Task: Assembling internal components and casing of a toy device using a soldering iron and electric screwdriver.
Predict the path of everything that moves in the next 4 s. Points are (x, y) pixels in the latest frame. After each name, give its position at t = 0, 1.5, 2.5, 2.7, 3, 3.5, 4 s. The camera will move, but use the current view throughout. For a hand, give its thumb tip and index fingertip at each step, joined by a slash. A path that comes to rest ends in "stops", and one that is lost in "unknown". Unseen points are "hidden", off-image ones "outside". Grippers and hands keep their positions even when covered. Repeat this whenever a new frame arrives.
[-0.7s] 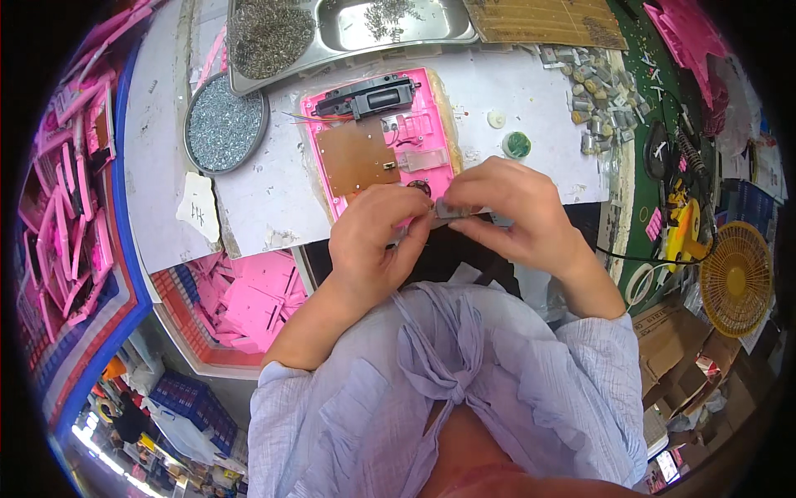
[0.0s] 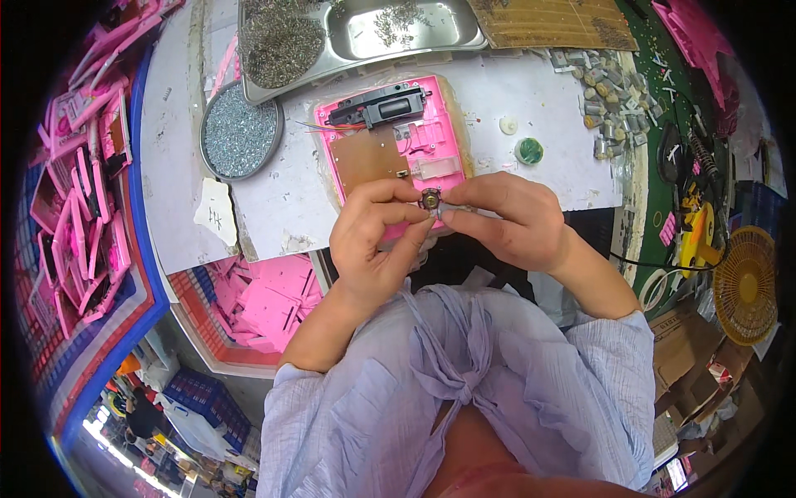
small silver motor: (445, 208) (438, 136) (445, 148) (442, 147) (441, 138) (435, 134) hidden
bunch of thin colored wires: (337, 127) (337, 127) (380, 152) stops
left hand: (425, 219)/(418, 210) (387, 190)/(380, 156) (371, 180)/(364, 177) (371, 180)/(364, 176) (371, 178)/(364, 174) (368, 178)/(359, 174) (362, 173)/(353, 169)
right hand: (460, 229)/(451, 213) (455, 143)/(448, 123) (457, 151)/(461, 145) (457, 151)/(459, 143) (454, 150)/(451, 128) (454, 137)/(446, 119) (392, 151)/(374, 140)

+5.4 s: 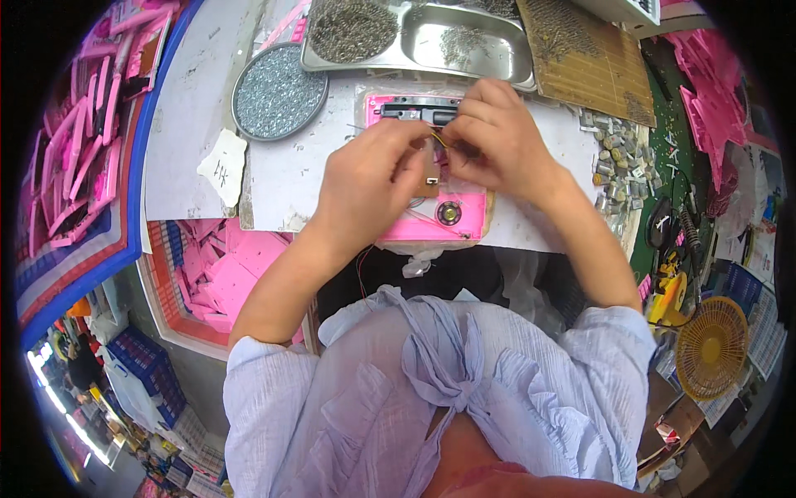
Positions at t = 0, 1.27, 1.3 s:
left hand: (416, 154)/(423, 133) (398, 146)/(400, 119) (417, 159)/(422, 128)

